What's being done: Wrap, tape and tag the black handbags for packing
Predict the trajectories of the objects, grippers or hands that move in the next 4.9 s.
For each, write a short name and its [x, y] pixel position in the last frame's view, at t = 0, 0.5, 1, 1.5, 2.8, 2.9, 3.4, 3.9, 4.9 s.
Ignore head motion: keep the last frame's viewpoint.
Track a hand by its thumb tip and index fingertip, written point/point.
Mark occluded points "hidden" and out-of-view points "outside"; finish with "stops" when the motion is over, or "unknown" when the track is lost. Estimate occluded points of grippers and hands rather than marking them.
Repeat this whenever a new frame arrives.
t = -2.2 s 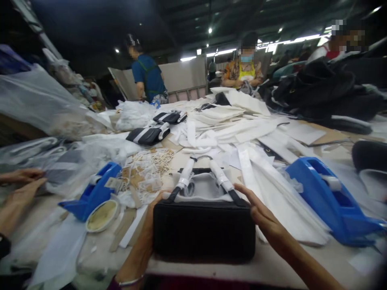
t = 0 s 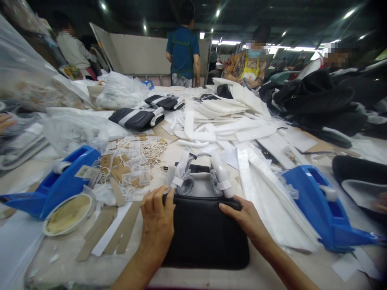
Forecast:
black handbag with wrapped handles: [203, 230] [197, 232] [193, 226] [182, 207] [197, 199] [196, 199] [194, 214] [195, 223] [195, 225]
white wrapping strip: hidden hidden hidden hidden [192, 142] [190, 142] [229, 131] [254, 171] [255, 203]
left hand: [173, 206]/[180, 190] [191, 220]/[209, 203] [197, 222]/[210, 201] [198, 213]/[209, 198] [201, 202]/[197, 190] [199, 202]/[197, 190] [196, 202]/[199, 191] [197, 208]/[201, 196] [198, 211]/[207, 199]
right hand: [222, 204]/[226, 210] [214, 180]/[219, 178] [195, 181]/[196, 182] [190, 173]/[184, 173] [209, 146]/[202, 144] [207, 146]/[201, 144] [233, 125]/[234, 124] [268, 176]/[257, 167] [258, 203]/[245, 198]

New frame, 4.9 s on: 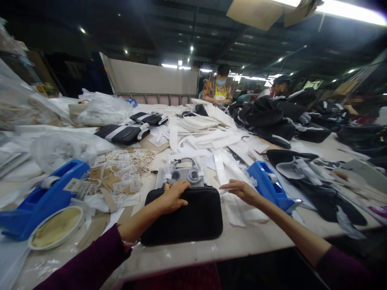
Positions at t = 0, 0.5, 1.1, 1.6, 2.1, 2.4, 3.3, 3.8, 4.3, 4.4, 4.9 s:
left hand: [184, 203]/[191, 193] [186, 203]/[189, 194] [186, 205]/[191, 190] [186, 205]/[191, 190] [187, 204]/[190, 188] [188, 203]/[186, 190] [178, 193]/[178, 194] [171, 192]/[160, 180] [164, 191]/[152, 186] [162, 192]/[153, 189] [176, 200]/[185, 192]
right hand: [229, 190]/[220, 189] [225, 201]/[220, 199] [216, 194]/[217, 199] [210, 197]/[210, 187] [208, 193]/[210, 187] [210, 193]/[211, 188] [185, 195]/[178, 185] [181, 211]/[179, 195] [177, 206]/[176, 191] [177, 206]/[176, 190] [181, 201]/[179, 192]

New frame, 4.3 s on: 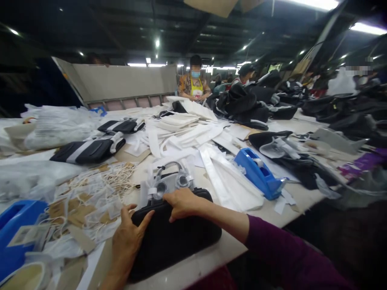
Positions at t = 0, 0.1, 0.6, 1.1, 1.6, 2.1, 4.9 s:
black handbag with wrapped handles: [174, 232] [174, 232] [178, 227] [178, 230] [176, 229] [177, 229] [184, 216]
left hand: [149, 209]/[135, 207] [148, 210]/[137, 209] [165, 216]/[174, 204] [168, 215]/[173, 205] [163, 215]/[169, 207] [169, 176]/[174, 177] [172, 176]/[176, 176]
right hand: [168, 222]/[165, 204] [167, 222]/[164, 203] [171, 215]/[167, 205] [196, 192]/[201, 181] [173, 204]/[168, 207] [175, 201]/[168, 202] [217, 162]/[215, 155]

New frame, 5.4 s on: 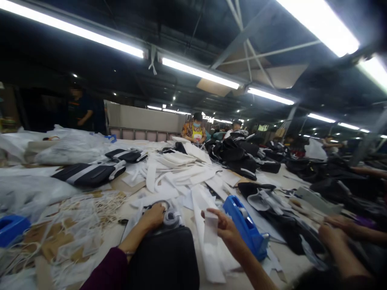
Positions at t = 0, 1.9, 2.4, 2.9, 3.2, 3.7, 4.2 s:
black handbag with wrapped handles: [163, 259] [156, 267] [157, 267] [156, 267] [159, 271] [151, 276] [151, 276]
translucent white wrapping strip: [211, 227] hidden hidden outside outside [158, 204] [156, 216]
left hand: [163, 212]/[166, 214] [152, 203]/[157, 199] [149, 204]/[153, 195] [151, 202]/[152, 191] [156, 203]/[161, 194] [151, 199]/[156, 198] [154, 216]/[158, 209]

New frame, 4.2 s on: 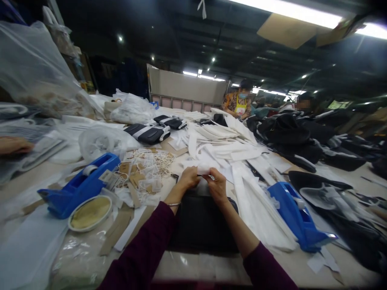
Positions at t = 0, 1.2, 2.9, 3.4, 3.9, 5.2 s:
translucent white wrapping strip: [203, 179] [203, 206] hidden hidden [204, 215] [204, 210]
right hand: [206, 174]/[204, 177] [209, 225]/[200, 227] unknown

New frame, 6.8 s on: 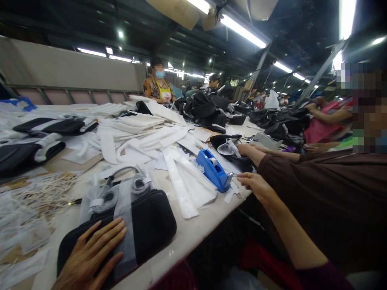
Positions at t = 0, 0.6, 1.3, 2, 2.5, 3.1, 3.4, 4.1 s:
piece of clear tape: [208, 170] [182, 180] [107, 195] [122, 188] hidden hidden hidden hidden
piece of clear tape: hidden hidden hidden hidden hidden [228, 168] [236, 184] [107, 204]
left hand: [119, 254]/[128, 231] [116, 257]/[127, 235] [116, 261]/[126, 237] [114, 259]/[128, 235] [116, 254]/[129, 232] [117, 253]/[131, 232] [118, 253]/[124, 227] [114, 260]/[119, 233]

